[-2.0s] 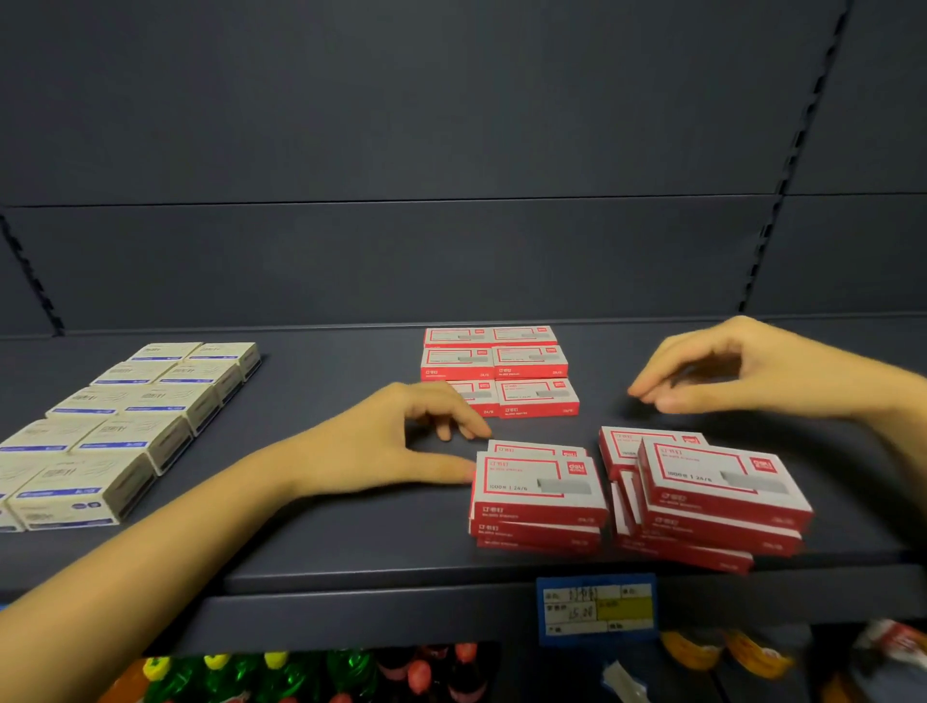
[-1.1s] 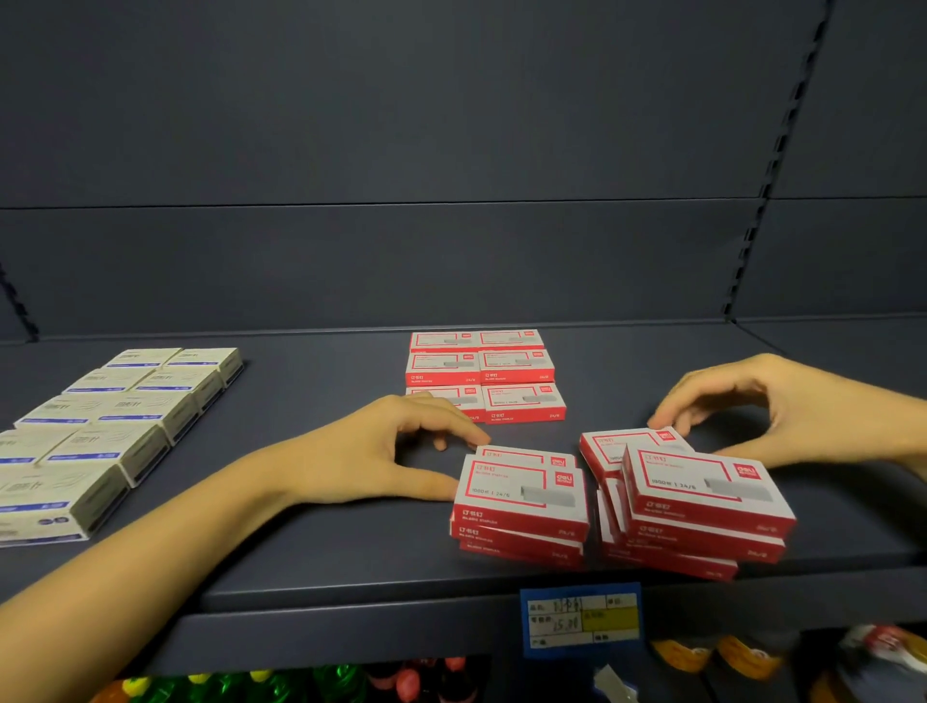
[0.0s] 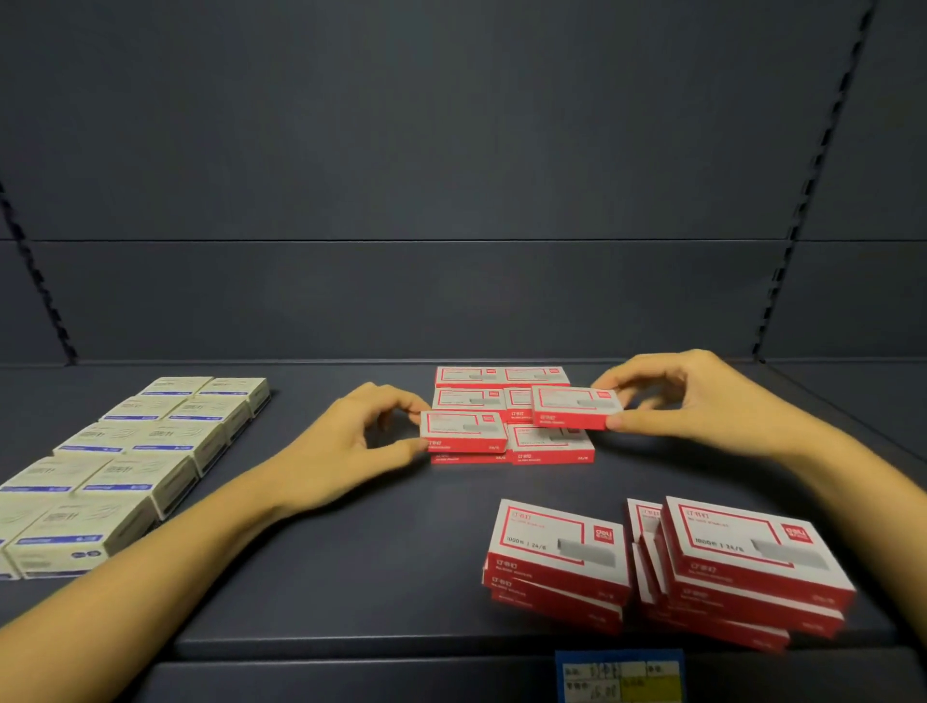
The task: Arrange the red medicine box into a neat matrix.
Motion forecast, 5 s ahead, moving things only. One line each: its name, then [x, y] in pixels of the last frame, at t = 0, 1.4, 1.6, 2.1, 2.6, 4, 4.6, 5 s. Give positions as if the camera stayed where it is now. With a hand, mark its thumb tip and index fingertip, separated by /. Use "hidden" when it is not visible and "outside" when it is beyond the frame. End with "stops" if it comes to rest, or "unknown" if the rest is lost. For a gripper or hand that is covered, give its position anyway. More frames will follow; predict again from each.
red and white box: [577, 406] [553, 428] stops
red and white box: [559, 546] [558, 544] [536, 523] [462, 488] [463, 479] [485, 508] stops
red and white box: [756, 548] [756, 548] [748, 545] [652, 456] [568, 474] [566, 501] stops
red and white box: [553, 594] [553, 594] [553, 594] [553, 594] [553, 594] [561, 580] [481, 486] [474, 475]
red and white box: [750, 604] [750, 604] [750, 604] [750, 604] [750, 604] [752, 586] [710, 530] [588, 467]
left hand: [428, 444]/[440, 417] [524, 569]/[534, 513] [506, 554]/[515, 497] [452, 510]/[453, 474] [439, 493]/[432, 464] [509, 596]/[530, 534] [446, 509]/[453, 461] [443, 498]/[445, 462]
right hand: [612, 426]/[587, 394] [912, 652]/[753, 500] [867, 642]/[758, 529] [714, 510]/[655, 457] [584, 491]/[568, 445] [855, 648]/[717, 532] [769, 588]/[701, 511] [628, 492]/[581, 449]

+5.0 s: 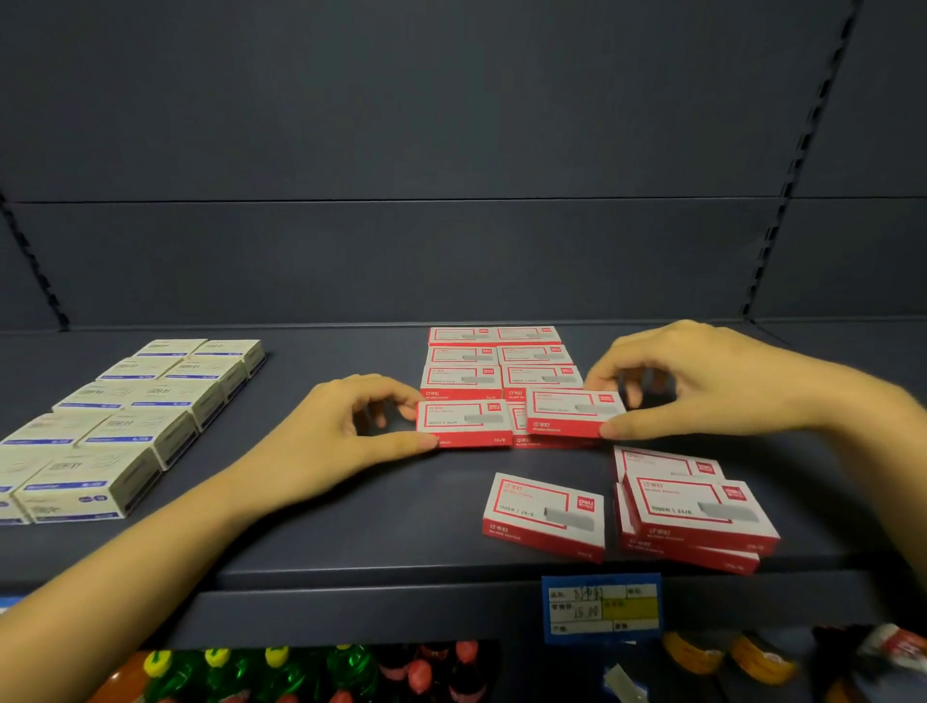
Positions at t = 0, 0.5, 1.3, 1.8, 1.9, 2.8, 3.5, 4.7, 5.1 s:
red and white box: [575, 410] [556, 413] stops
red and white box: [545, 516] [545, 516] [545, 516] [545, 513] [542, 513] [447, 466] [462, 463] [467, 485] [467, 485]
red and white box: [702, 512] [702, 512] [702, 512] [699, 509] [698, 509] [556, 465] [560, 465] [565, 480] [565, 480]
red and white box: [691, 552] [691, 552] [691, 552] [691, 552] [691, 552] [691, 552] [691, 552] [694, 528] [669, 485]
red and white box: [668, 465] [668, 465] [668, 465] [668, 465] [668, 465] [668, 465] [668, 465] [716, 461] [717, 456]
left hand: [436, 444]/[438, 412] [437, 431]/[437, 405] [476, 471]/[476, 418] [515, 540]/[525, 482] [513, 538]/[519, 482] [430, 505]/[424, 450] [448, 502]/[417, 422] [678, 556]/[665, 473] [646, 519]/[624, 458]
right hand: [612, 431]/[570, 397] [575, 430]/[562, 385] [661, 429]/[638, 422] [786, 571]/[686, 475] [780, 575]/[689, 478] [570, 488]/[557, 437] [582, 485]/[570, 443] [793, 473]/[726, 441] [770, 492]/[719, 453]

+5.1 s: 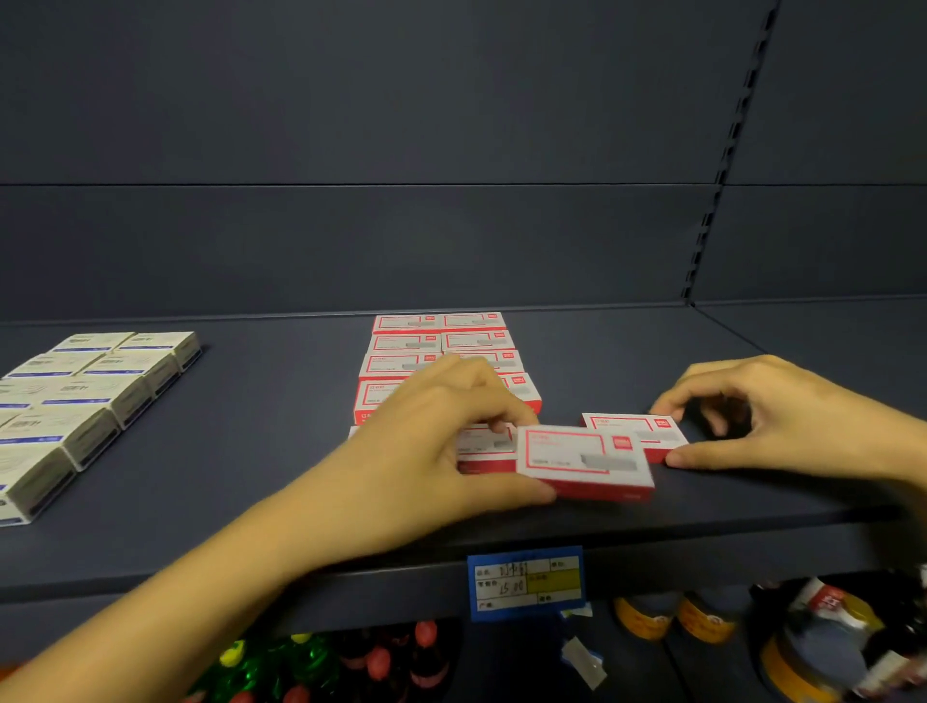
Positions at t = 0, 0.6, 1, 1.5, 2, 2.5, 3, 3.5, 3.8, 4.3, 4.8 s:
red and white box: [380, 397] [380, 397] [380, 397] [380, 397] [380, 397] [380, 397] [404, 393] stops
red and white box: [517, 390] [517, 390] [517, 390] [517, 390] [517, 390] [517, 390] [499, 392] stops
red and white box: [352, 433] [352, 433] [352, 433] [352, 433] [352, 433] [352, 433] [403, 474] stops
red and white box: [485, 448] [485, 448] [485, 448] [485, 448] [485, 448] [485, 448] [504, 468] stops
red and white box: [584, 461] [394, 440] [388, 439] [393, 437] [396, 435] [396, 435] [406, 441] stops
red and white box: [637, 432] [534, 418] [504, 433] [500, 431] [504, 431] [504, 431] [512, 437] [511, 435] [509, 432] stops
left hand: [560, 494]/[548, 437] [372, 474]/[383, 424] [363, 474]/[367, 409] [370, 471]/[355, 418] [364, 360]/[416, 386] [360, 328]/[405, 371] [380, 279]/[395, 309] [381, 288]/[406, 318] [377, 293]/[402, 321] [352, 303]/[398, 329] [365, 323]/[420, 359]
right hand: [682, 463]/[645, 429] [564, 443]/[545, 409] [535, 464]/[512, 409] [522, 463]/[509, 401] [540, 352]/[506, 350] [539, 317]/[515, 318] [493, 280]/[477, 303] [492, 282]/[477, 306] [510, 286]/[482, 326] [524, 294]/[492, 321] [518, 316]/[494, 354]

